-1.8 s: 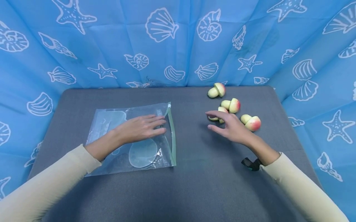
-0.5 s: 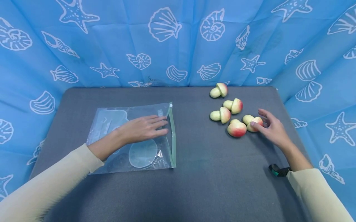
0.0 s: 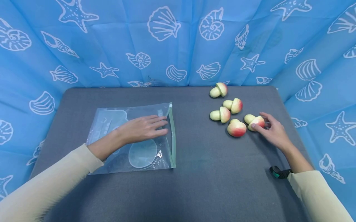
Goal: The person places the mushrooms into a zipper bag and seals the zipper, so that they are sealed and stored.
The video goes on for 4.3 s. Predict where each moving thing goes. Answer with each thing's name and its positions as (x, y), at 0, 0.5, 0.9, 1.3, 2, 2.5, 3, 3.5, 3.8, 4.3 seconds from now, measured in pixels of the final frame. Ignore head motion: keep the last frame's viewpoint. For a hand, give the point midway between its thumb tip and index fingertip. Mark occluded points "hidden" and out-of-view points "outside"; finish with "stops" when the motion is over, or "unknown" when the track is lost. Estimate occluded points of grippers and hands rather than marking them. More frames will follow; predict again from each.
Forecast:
yellow toy mushroom with red cap: (255, 123) (255, 123) (256, 120) (261, 114) (248, 110) (235, 109) (219, 112) (204, 120) (196, 125) (183, 130)
right hand: (260, 119) (261, 119) (262, 117) (267, 111) (253, 108) (240, 107) (224, 111) (208, 119) (200, 124) (187, 130)

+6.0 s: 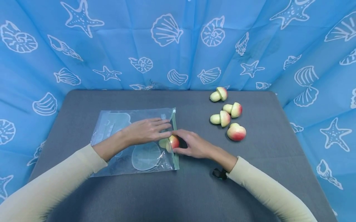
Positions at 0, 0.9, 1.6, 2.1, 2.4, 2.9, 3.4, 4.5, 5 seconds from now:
yellow toy mushroom with red cap: (170, 143) (165, 142) (162, 142) (158, 145) stops
right hand: (175, 142) (174, 140) (173, 141) (172, 143) (173, 144) (181, 141) (201, 132) (240, 123) (241, 126)

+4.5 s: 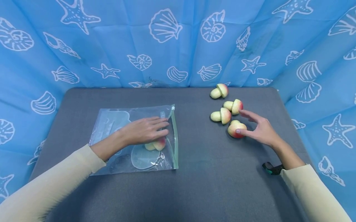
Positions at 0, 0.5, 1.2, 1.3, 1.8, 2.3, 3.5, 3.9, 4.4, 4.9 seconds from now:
yellow toy mushroom with red cap: (237, 129) (237, 129) (237, 129) (237, 129) (237, 129) (237, 129) (233, 125) (225, 126) (204, 128) (186, 132)
right hand: (241, 121) (242, 123) (240, 127) (240, 127) (239, 127) (240, 127) (236, 124) (228, 125) (205, 128) (188, 132)

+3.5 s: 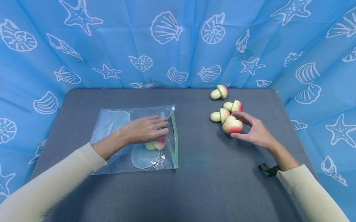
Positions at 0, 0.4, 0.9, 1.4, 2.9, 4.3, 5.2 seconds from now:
yellow toy mushroom with red cap: (233, 125) (225, 126) (204, 128) (186, 132) (172, 132) (167, 127) hidden
right hand: (236, 124) (228, 125) (205, 128) (188, 132) (179, 131) (172, 128) (183, 130)

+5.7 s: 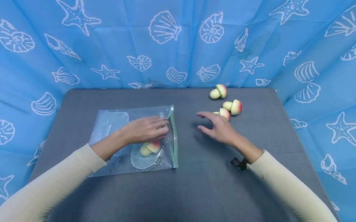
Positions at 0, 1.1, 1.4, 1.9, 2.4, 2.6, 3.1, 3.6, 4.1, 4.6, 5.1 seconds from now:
yellow toy mushroom with red cap: (233, 107) (233, 107) (233, 107) (232, 107) (232, 107) (232, 107) (233, 107) (236, 106) (241, 102) (235, 100) (224, 103)
right hand: (201, 121) (236, 100) (237, 101) (239, 104) (239, 105) (238, 105) (238, 105) (241, 104) (246, 100) (241, 99) (230, 103)

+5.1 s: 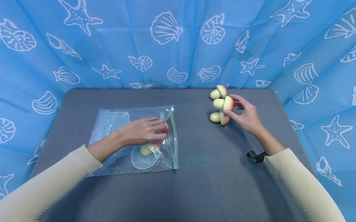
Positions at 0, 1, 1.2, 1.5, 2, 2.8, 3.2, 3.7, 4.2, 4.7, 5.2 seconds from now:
yellow toy mushroom with red cap: (225, 104) (196, 118) (192, 121) (187, 128) (180, 135) (174, 142) (173, 141) (169, 139) (167, 135) (165, 132) (161, 135)
right hand: (231, 104) (201, 118) (197, 121) (192, 128) (184, 135) (177, 141) (179, 140) (175, 137) (173, 134) (173, 132) (171, 138)

